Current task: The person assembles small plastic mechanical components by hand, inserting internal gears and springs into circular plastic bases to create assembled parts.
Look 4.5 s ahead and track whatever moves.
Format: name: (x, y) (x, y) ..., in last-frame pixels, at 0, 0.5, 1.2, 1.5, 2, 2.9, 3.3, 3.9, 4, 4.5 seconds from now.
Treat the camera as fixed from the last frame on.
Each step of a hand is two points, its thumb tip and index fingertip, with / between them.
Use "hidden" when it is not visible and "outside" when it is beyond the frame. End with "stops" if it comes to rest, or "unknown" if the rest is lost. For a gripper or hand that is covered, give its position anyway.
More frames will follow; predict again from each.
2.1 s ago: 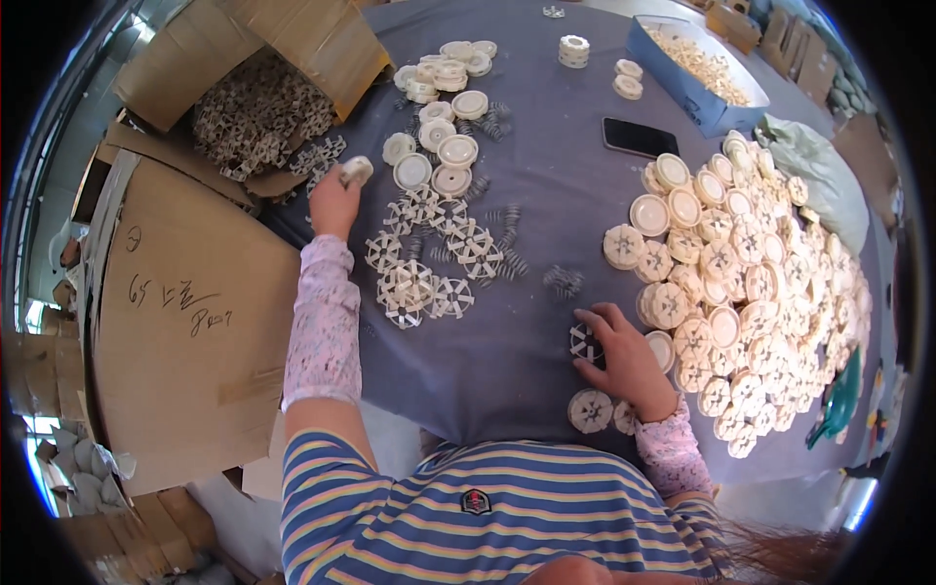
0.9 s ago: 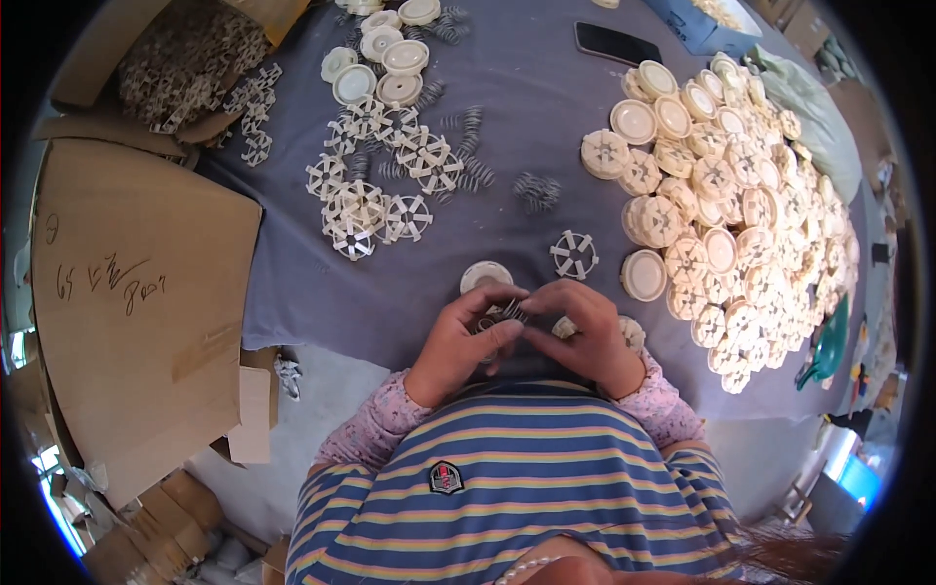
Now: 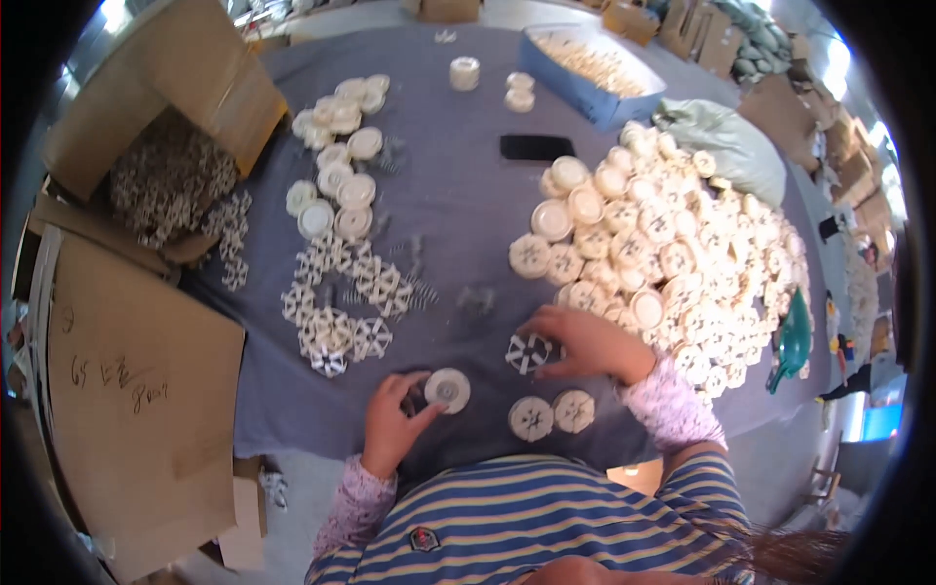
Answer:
round white plastic base: (448, 390) (448, 388) (453, 388) (457, 395) (452, 396) (448, 395) (442, 395) (501, 383) (518, 378) (518, 378)
white spoked plastic insert: (528, 352) (514, 349) (495, 345) (495, 345) (489, 376) (481, 378) (453, 397) (498, 384) (510, 383) (510, 383)
white spoked plastic insert: (392, 295) (392, 295) (503, 331) (517, 332) (473, 347) (473, 347) (473, 347) (473, 347) (493, 338) (504, 335)
bunch of metal coil springs: (414, 401) (426, 400) (428, 403) (428, 403) (430, 405) (431, 407) (432, 408) (421, 403) (420, 391) (428, 406)
left hand: (442, 409)/(426, 378) (462, 405)/(433, 364) (472, 416)/(453, 367) (470, 422)/(458, 371) (454, 407)/(445, 383) (464, 412)/(459, 386) (454, 405)/(446, 379) (448, 398)/(443, 381) (448, 388)/(445, 375) (324, 219)/(307, 225)
right hand: (543, 369)/(527, 330) (413, 288)/(409, 251) (525, 352)/(516, 297) (534, 352)/(528, 309) (492, 415)/(477, 366) (509, 403)/(486, 357) (487, 417)/(466, 377) (538, 380)/(529, 343) (517, 362)/(512, 319) (507, 358)/(503, 312)

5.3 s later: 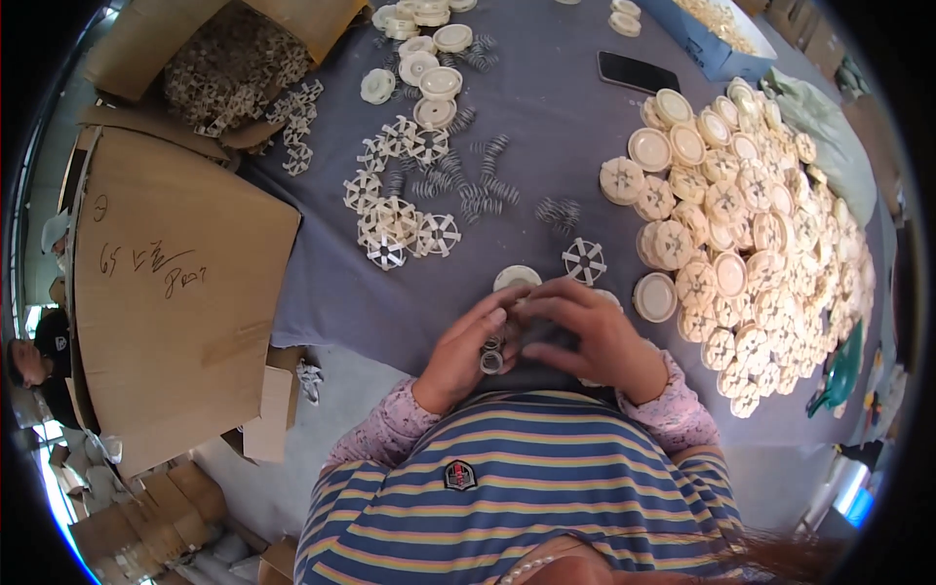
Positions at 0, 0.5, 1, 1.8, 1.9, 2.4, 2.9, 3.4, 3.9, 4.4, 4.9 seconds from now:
round white plastic base: (516, 282) (516, 282) (516, 282) (528, 300) (530, 300) (530, 301) (602, 265) (598, 273) (602, 258) stops
white spoked plastic insert: (584, 260) (584, 260) (584, 260) (584, 260) (582, 262) (531, 302) (602, 265) (598, 273) (602, 258) stops
round white plastic base: (440, 83) (440, 83) (440, 83) (440, 83) (440, 83) (440, 83) (440, 83) (451, 86) (442, 123) (522, 287) (529, 280)
round white plastic base: (434, 111) (434, 111) (434, 111) (434, 111) (434, 111) (434, 111) (434, 111) (430, 112) (425, 112) (421, 113) (515, 32)
bunch of metal coil springs: (493, 352) (508, 337) (507, 315) (497, 321) (495, 320) (490, 316) hidden hidden hidden hidden hidden
left hand: (493, 304)/(526, 287) (518, 329)/(527, 314) (521, 323)/(521, 296) (525, 325)/(521, 281) (525, 321)/(526, 290) (518, 315)/(508, 279) (449, 226)/(439, 207) (468, 107)/(453, 78) (408, 111)/(466, 132) (529, 278)/(507, 278) (539, 283)/(527, 259)
right hand: (536, 347)/(528, 309) (540, 329)/(538, 314) (542, 330)/(539, 301) (594, 284)/(594, 238) (593, 291)/(591, 242) (558, 322)/(528, 282) (610, 288)/(612, 245) (576, 291)/(574, 268) (472, 134)/(463, 126) (434, 135)/(422, 111) (527, 40)/(527, 25)

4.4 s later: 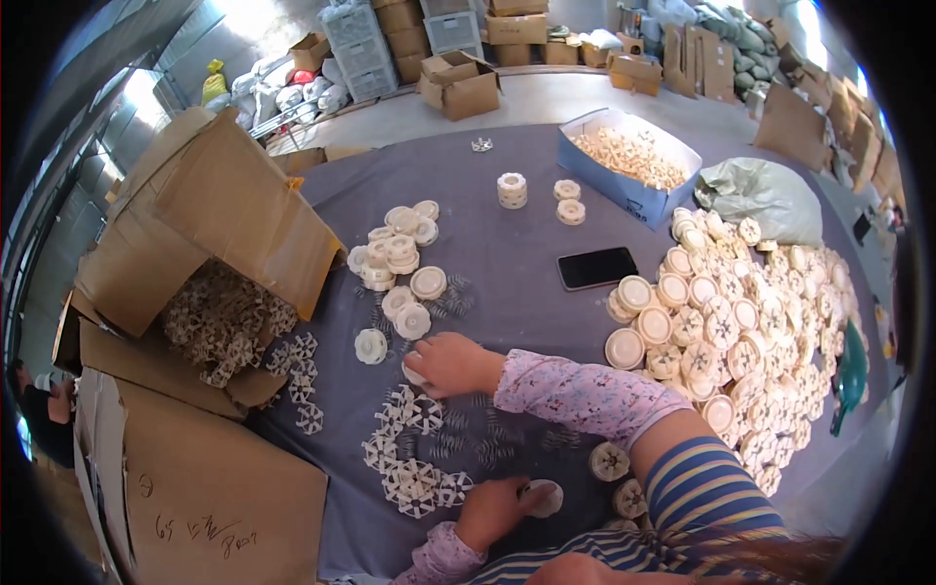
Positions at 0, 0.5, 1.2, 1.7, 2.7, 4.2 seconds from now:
round white plastic base: (543, 499) (547, 492) (552, 488) (518, 488) (491, 548) (546, 545)
round white plastic base: (415, 369) (478, 262) (535, 246) stops
round white plastic base: hidden hidden hidden (546, 400) (572, 534) (572, 534)
bunch of metal coil springs: hidden hidden hidden hidden (548, 434) (565, 505)
left hand: (547, 490)/(526, 492) (556, 492)/(541, 473) (560, 486)/(547, 465) (526, 509)/(527, 467) (492, 534)/(486, 519) (550, 487)/(570, 491)
right hand: (430, 381)/(414, 360) (490, 263)/(486, 246) (415, 344)/(402, 293) (540, 406)/(530, 391) outside (584, 514)/(582, 497)

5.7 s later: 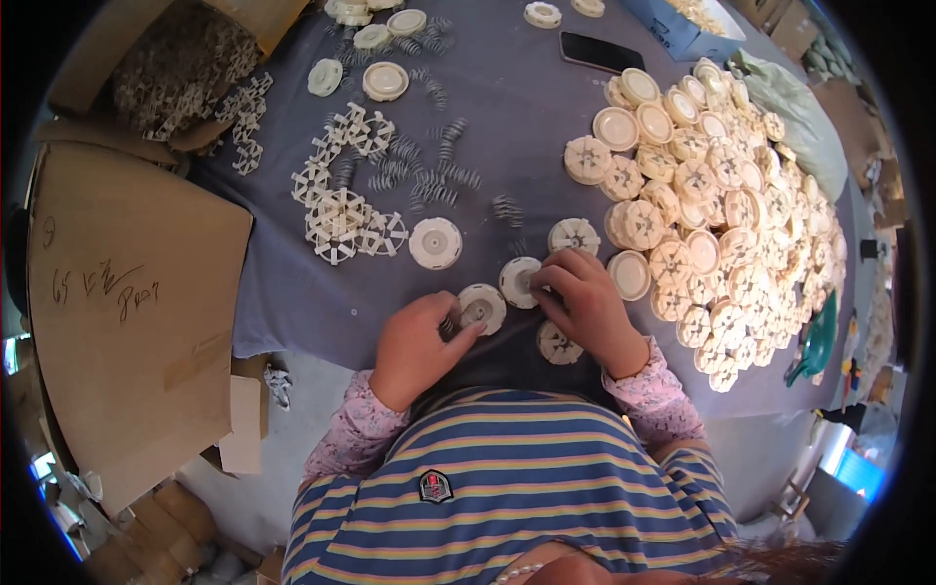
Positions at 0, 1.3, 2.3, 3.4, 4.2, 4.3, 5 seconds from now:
round white plastic base: (480, 309) (470, 308) (468, 306) (479, 318) (480, 324) (486, 324) (479, 273)
white spoked plastic insert: hidden hidden hidden (613, 283) (482, 325) (487, 325) (479, 274)
bunch of metal coil springs: (449, 326) (410, 327) hidden (454, 345) (444, 339) (428, 330) (391, 304)
left hand: (479, 326)/(456, 317) (412, 289)/(422, 278) (384, 274)/(376, 269) (483, 353)/(472, 293) (469, 340)/(461, 301) (457, 329)/(439, 303) (423, 300)/(406, 278)
right hand: (545, 296)/(539, 279) (485, 328)/(482, 305) (467, 271)/(449, 240) (594, 327)/(610, 262) (499, 343)/(471, 304) (512, 332)/(491, 304) (461, 321)/(437, 259)

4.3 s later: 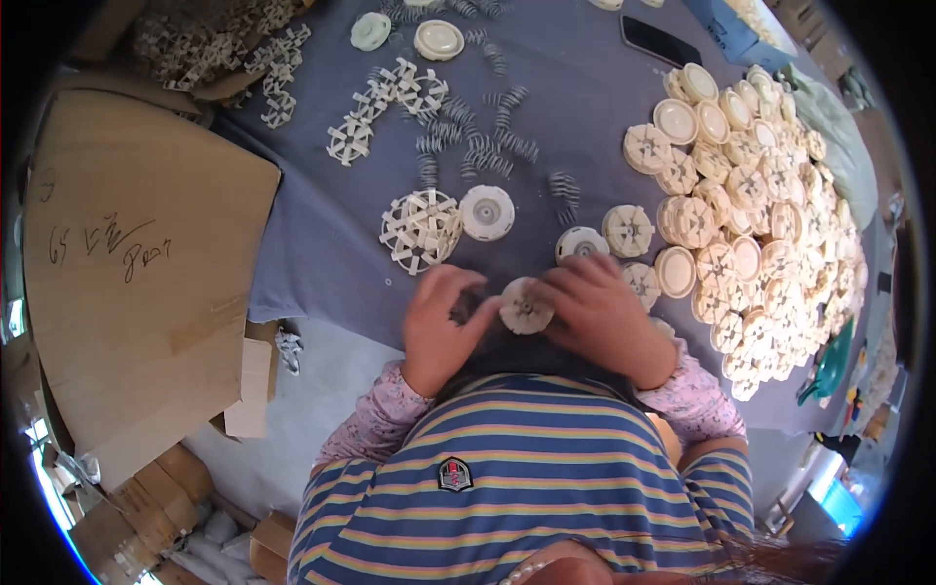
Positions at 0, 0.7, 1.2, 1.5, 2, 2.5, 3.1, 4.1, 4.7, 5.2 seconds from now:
round white plastic base: (525, 306) (524, 251) (522, 208) stops
round white plastic base: (581, 247) (581, 247) (581, 247) (567, 271) (544, 290) (541, 289) (536, 300) (532, 297) (547, 303) (550, 327)
white spoked plastic insert: (525, 306) (524, 252) (522, 208) stops
white spoked plastic insert: hidden (493, 268) (672, 269) (657, 277) (592, 286) (539, 290) (533, 302) (529, 296) (545, 300) (544, 326)
bunch of metal coil springs: (464, 307) (433, 278) (465, 293) (482, 301) (507, 313) (498, 305) (499, 315) (501, 323) (501, 312) (499, 332)
left hand: (496, 308)/(479, 279) (468, 276)/(451, 250) (557, 264)/(557, 222) (565, 307)/(564, 250) (538, 317)/(531, 266) (527, 303)/(525, 263) (522, 311)/(536, 272) (522, 325)/(521, 269) (526, 313)/(532, 264) (538, 336)/(545, 289)
right hand: (553, 317)/(537, 285) (507, 302)/(492, 233) (644, 294)/(667, 241) (646, 304)/(663, 251) (588, 322)/(594, 262) (547, 327)/(550, 271) (534, 347)/(551, 285) (540, 335)/(536, 283) (550, 336)/(560, 266) (551, 359)/(555, 295)

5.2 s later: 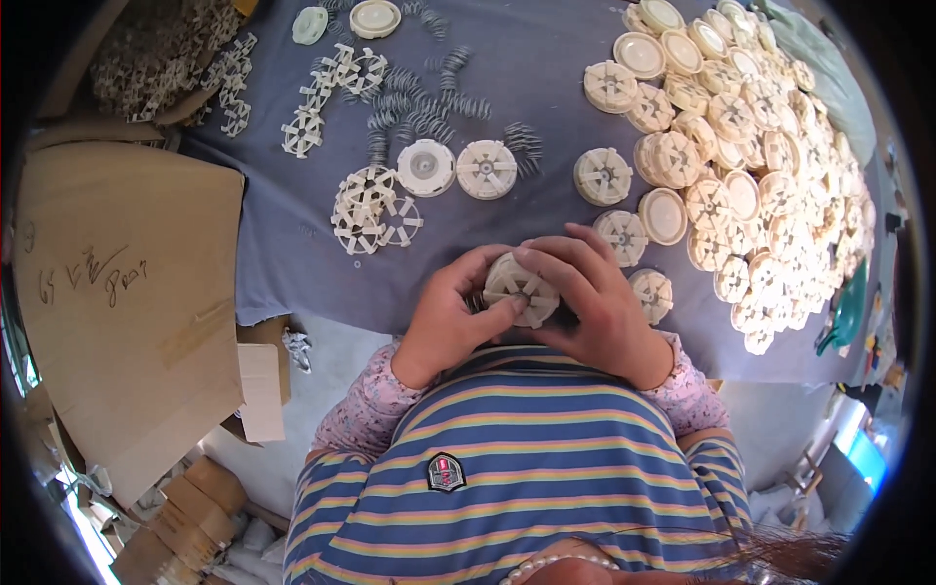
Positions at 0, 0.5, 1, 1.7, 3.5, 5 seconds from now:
round white plastic base: (521, 290) (524, 300) (522, 304) (715, 120) hidden hidden
round white plastic base: (424, 167) (424, 167) (424, 167) (427, 173) (504, 271) (504, 271)
white spoked plastic insert: (521, 290) (524, 300) (522, 303) (715, 120) hidden hidden
bunch of metal coil springs: (475, 301) (481, 344) (482, 350) hidden hidden (443, 274)
left hand: (516, 301)/(520, 250) (517, 301)/(524, 262) (519, 308)/(528, 267) (444, 205)/(414, 157) (415, 211)/(412, 185) (469, 274)/(439, 232)
right hand: (534, 325)/(523, 254) (529, 339)/(529, 254) (532, 344)/(526, 263) (700, 119)/(720, 75) (506, 235)/(511, 221) (544, 202)/(526, 162)

